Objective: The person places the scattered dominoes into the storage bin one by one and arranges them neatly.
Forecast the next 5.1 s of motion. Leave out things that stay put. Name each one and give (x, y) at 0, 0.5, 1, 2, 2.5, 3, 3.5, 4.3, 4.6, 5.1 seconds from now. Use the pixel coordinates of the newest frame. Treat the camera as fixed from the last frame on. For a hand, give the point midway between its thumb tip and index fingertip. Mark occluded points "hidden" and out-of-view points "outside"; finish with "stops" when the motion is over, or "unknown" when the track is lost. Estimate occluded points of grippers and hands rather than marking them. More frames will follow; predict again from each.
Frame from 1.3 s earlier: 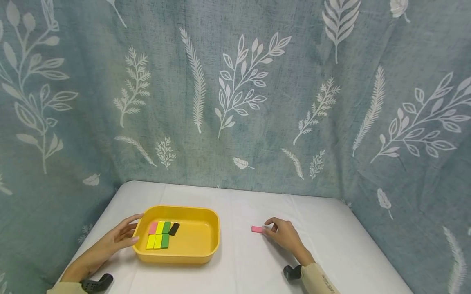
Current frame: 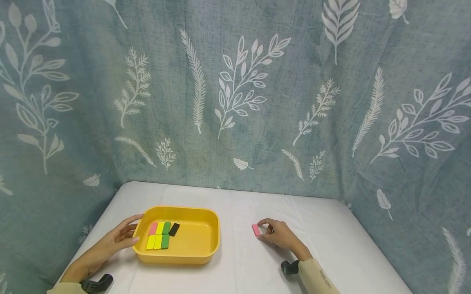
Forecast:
pink domino: (256, 230) (257, 231) (256, 231) (249, 223) (240, 217) (229, 217) (219, 217) (204, 223) (199, 225) (190, 227)
right hand: (263, 228) (263, 228) (263, 230) (256, 222) (247, 217) (237, 217) (226, 217) (212, 222) (207, 223) (199, 225)

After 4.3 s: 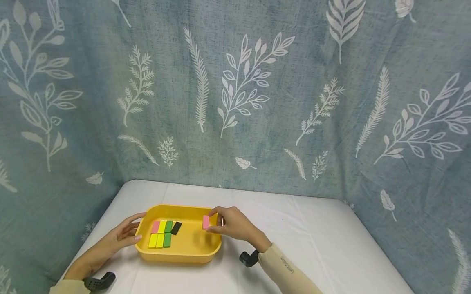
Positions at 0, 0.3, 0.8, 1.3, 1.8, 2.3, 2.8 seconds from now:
pink domino: (206, 222) (201, 224) (192, 226) (184, 232) (177, 237) (175, 239) (173, 241)
right hand: (214, 221) (209, 222) (201, 224) (194, 230) (187, 235) (185, 238) (183, 237)

